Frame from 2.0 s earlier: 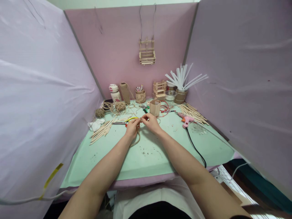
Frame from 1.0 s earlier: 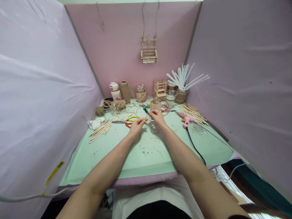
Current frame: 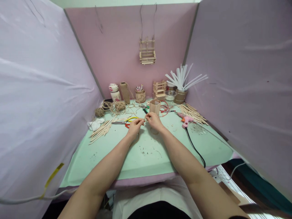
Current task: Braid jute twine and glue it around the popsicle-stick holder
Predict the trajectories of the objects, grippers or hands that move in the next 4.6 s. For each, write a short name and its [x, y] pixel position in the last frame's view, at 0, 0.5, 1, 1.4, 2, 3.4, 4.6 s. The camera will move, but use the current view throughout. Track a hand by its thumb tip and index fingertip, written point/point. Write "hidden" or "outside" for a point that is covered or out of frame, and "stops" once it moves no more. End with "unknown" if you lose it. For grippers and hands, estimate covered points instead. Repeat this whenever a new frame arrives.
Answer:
braided jute twine: [144, 123] [142, 122] [142, 123] [143, 123] [143, 123] [140, 131] [139, 131]
right hand: [146, 117]/[145, 118] [146, 119]/[142, 112] [143, 117]/[142, 119] [144, 116]/[144, 116] [143, 117]/[144, 116] [143, 118]/[144, 116] [142, 118]/[142, 119]

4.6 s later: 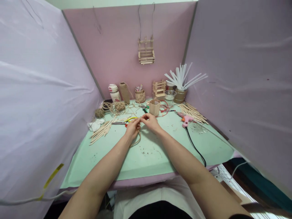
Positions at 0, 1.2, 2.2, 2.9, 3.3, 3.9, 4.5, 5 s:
braided jute twine: [139, 131] [144, 120] [155, 101] [159, 99] [157, 103] [153, 109] [154, 109] [154, 102]
left hand: [141, 118]/[140, 119] [144, 120]/[146, 123] [137, 101]/[137, 103] [144, 97]/[145, 98] [143, 102]/[143, 103] [153, 108]/[151, 110] [154, 109]/[154, 113] [146, 103]/[146, 102]
right hand: [141, 118]/[142, 119] [144, 116]/[143, 111] [174, 100]/[172, 101] [176, 100]/[174, 100] [172, 104]/[170, 106] [156, 110]/[155, 110] [156, 110]/[155, 110] [163, 106]/[162, 106]

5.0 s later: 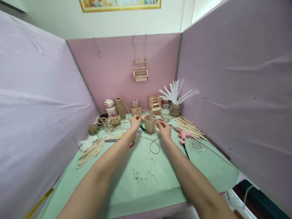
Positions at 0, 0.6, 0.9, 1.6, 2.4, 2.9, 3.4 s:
popsicle-stick cup holder: [150, 123] [150, 123] [150, 123] [150, 123] [149, 124] [146, 127] [140, 141]
braided jute twine: [150, 118] [151, 118] [151, 116] [150, 121] [149, 135] [148, 142] [141, 160]
left hand: [142, 118]/[142, 118] [142, 114]/[141, 114] [141, 115]/[143, 115] [132, 119]/[130, 119] [144, 122]/[142, 119] [142, 127]/[143, 123] [133, 139]/[133, 136]
right hand: [158, 122]/[158, 122] [161, 122]/[164, 124] unknown

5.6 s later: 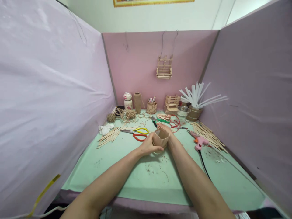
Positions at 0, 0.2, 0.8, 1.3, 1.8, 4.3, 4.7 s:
popsicle-stick cup holder: [161, 139] [162, 143] [159, 146] [173, 189] [157, 132] [158, 148] [160, 154]
braided jute twine: [160, 149] [160, 153] [160, 141] [166, 152] [161, 132] [160, 143] [164, 145]
left hand: [164, 149]/[160, 133] [163, 154]/[163, 138] [160, 147]/[163, 138] [165, 196]/[175, 183] [160, 137]/[157, 126] [159, 149]/[162, 142] [163, 157]/[167, 148]

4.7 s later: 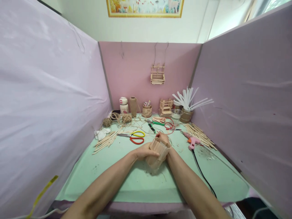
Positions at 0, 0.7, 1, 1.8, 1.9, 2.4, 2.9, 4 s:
popsicle-stick cup holder: [157, 155] [151, 141] [155, 147] [156, 150] [156, 151] [148, 137] [150, 136] [152, 133]
braided jute twine: [160, 147] [152, 137] [155, 146] [156, 154] [156, 155] [149, 139] [150, 135] [149, 132]
left hand: [160, 157]/[163, 149] [156, 144]/[152, 132] [159, 152]/[158, 137] [156, 150]/[159, 143] [156, 150]/[159, 142] [147, 132]/[147, 130] [145, 131]/[146, 131] [146, 132]/[141, 125]
right hand: [158, 131]/[157, 136] [155, 127]/[152, 132] [152, 132]/[151, 135] [152, 130]/[153, 131] [152, 130]/[153, 132] [149, 138]/[149, 127] [150, 133]/[150, 127] [151, 132]/[153, 125]

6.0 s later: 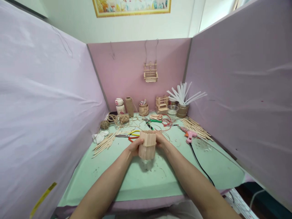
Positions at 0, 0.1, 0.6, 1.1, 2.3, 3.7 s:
popsicle-stick cup holder: [147, 145] [148, 148] [150, 149] [146, 139] [147, 132] [147, 131]
braided jute twine: [149, 145] [149, 147] [151, 149] [146, 138] [147, 131] [147, 129]
left hand: [143, 140]/[152, 139] [144, 142]/[153, 139] [148, 146]/[155, 140] [147, 134]/[148, 131] [141, 129]/[141, 126] [141, 129]/[140, 129]

